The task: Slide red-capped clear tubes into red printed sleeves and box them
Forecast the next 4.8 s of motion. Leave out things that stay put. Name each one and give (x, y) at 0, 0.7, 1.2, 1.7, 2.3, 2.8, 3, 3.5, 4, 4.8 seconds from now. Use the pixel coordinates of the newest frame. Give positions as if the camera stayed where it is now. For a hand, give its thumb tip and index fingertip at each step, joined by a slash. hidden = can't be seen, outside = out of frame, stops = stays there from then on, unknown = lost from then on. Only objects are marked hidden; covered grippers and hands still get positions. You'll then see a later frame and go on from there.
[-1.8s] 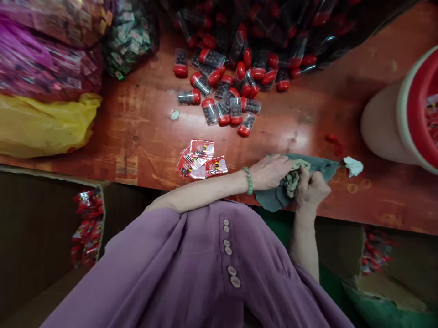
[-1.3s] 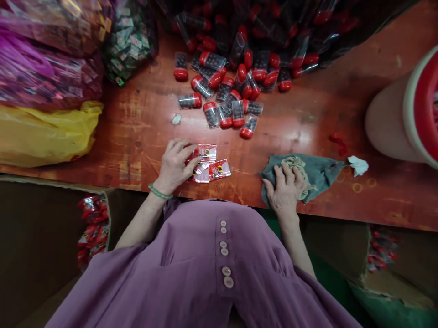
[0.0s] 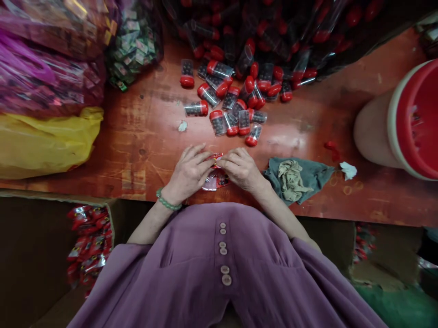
red-capped clear tube: (253, 135) (253, 135) (253, 138) (246, 143) (222, 171) (223, 180) (223, 182) (220, 167) (215, 158) (210, 158)
red printed sleeve: (215, 160) (212, 166) (213, 169) (209, 171) (212, 170) (210, 179) (209, 180) (206, 165) (201, 153) (197, 145)
left hand: (212, 168)/(217, 160) (210, 169)/(212, 172) (217, 175)/(213, 174) (212, 165)/(210, 167) (214, 175)/(214, 174) (214, 179)/(214, 180) (215, 181)/(216, 182) (204, 165)/(214, 158) (214, 158)/(214, 160) (210, 151)/(209, 153)
right hand: (221, 165)/(214, 166) (218, 174)/(210, 170) (258, 138)/(249, 130) (243, 152)/(240, 138) (227, 177)/(217, 165) (224, 186)/(211, 176) (222, 188)/(207, 177) (224, 167)/(213, 159) (217, 163)/(211, 150) (214, 166)/(207, 146)

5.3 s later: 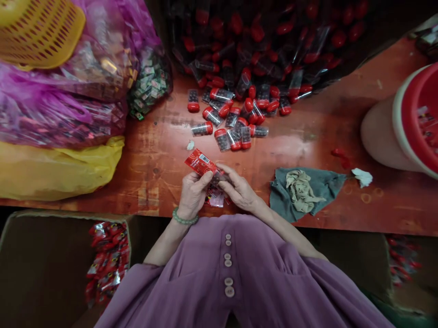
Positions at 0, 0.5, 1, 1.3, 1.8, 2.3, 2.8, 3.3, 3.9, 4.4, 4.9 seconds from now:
red-capped clear tube: (214, 174) (213, 173) (211, 184) (217, 189) (204, 194) hidden hidden hidden hidden hidden hidden
red-capped clear tube: (245, 137) (245, 137) (245, 137) (245, 137) (245, 137) (245, 137) (245, 137) (245, 137) (245, 137) (248, 142) (254, 175)
red printed sleeve: (201, 164) (202, 167) (204, 177) (214, 185) (203, 193) hidden hidden hidden hidden hidden hidden
red printed sleeve: hidden hidden hidden hidden hidden (207, 189) (219, 180) stops
left hand: (213, 172)/(212, 170) (217, 174)/(216, 171) (207, 181)/(210, 179) (221, 192)/(224, 188) (209, 204)/(212, 197) unknown
right hand: (218, 183)/(213, 163) (219, 184)/(215, 162) (213, 197)/(207, 173) (219, 204)/(216, 184) (210, 216)/(208, 197) (217, 191)/(216, 178) (223, 184)/(218, 179) (225, 184)/(221, 182) (246, 143)/(244, 136) (238, 141)/(245, 134) (251, 176)/(252, 172)

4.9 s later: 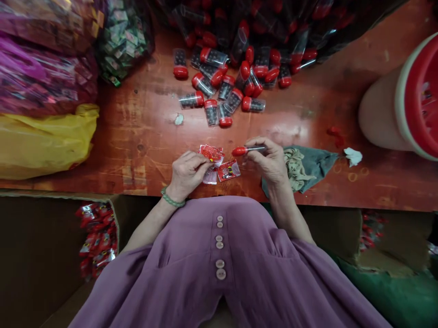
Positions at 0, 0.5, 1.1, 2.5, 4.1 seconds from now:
red-capped clear tube: (248, 149) (231, 163) (226, 168) (211, 156) (201, 150)
red printed sleeve: (211, 157) (211, 160) (210, 165) (197, 154) (190, 143)
left hand: (212, 162)/(211, 164) (215, 168)/(215, 169) (217, 172)/(218, 170) (207, 156)/(208, 155) (200, 149)/(202, 163)
right hand: (244, 151)/(245, 147) (227, 168)/(227, 161) (222, 173)/(220, 167) (208, 160)/(209, 154) (202, 157)/(206, 150)

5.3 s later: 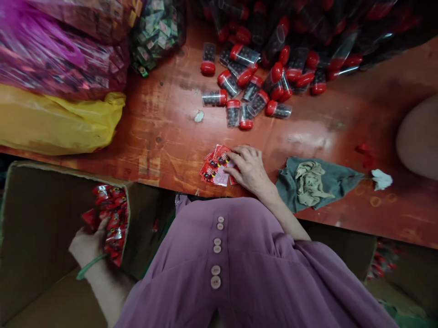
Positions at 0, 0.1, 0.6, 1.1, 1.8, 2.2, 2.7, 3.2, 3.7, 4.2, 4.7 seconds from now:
red-capped clear tube: (257, 104) (257, 104) (257, 104) (257, 104) (269, 108) (260, 143) (248, 148) (241, 155) (236, 164) (233, 167) (235, 163)
red printed sleeve: (214, 165) (214, 165) (227, 162) (225, 156) (225, 157) (223, 157) (222, 152) (223, 154) (220, 163) (217, 168) (218, 157)
left hand: (114, 216)/(93, 231) (110, 210)/(88, 226) (226, 162)/(232, 154) (224, 158)/(225, 162) (226, 155)/(225, 159) (220, 155)/(225, 152) (220, 154)/(221, 157) (223, 160)/(224, 157) (222, 164)/(224, 163) (225, 169)/(228, 167) (223, 163)/(223, 163)
right hand: (223, 168)/(225, 155) (224, 168)/(225, 156) (228, 162)/(223, 157) (248, 135)/(241, 131) (268, 112)/(265, 104) (262, 150)/(270, 140) (252, 154)/(257, 144) (246, 161)/(247, 152) (242, 167)/(233, 161) (232, 172)/(228, 163) (234, 167)/(229, 156)

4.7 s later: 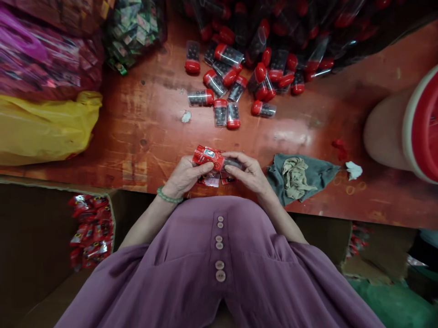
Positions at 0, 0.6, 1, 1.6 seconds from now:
red-capped clear tube: (226, 164) (218, 158) (210, 151) (210, 147)
red printed sleeve: (208, 159) (199, 147) (191, 138) (199, 134)
left hand: (214, 164)/(214, 165) (210, 154)/(210, 155) (203, 143)/(204, 146) (204, 143)/(211, 148)
right hand: (225, 168)/(219, 157) (215, 163)/(212, 150) (209, 158)/(207, 144) (218, 153)/(216, 142)

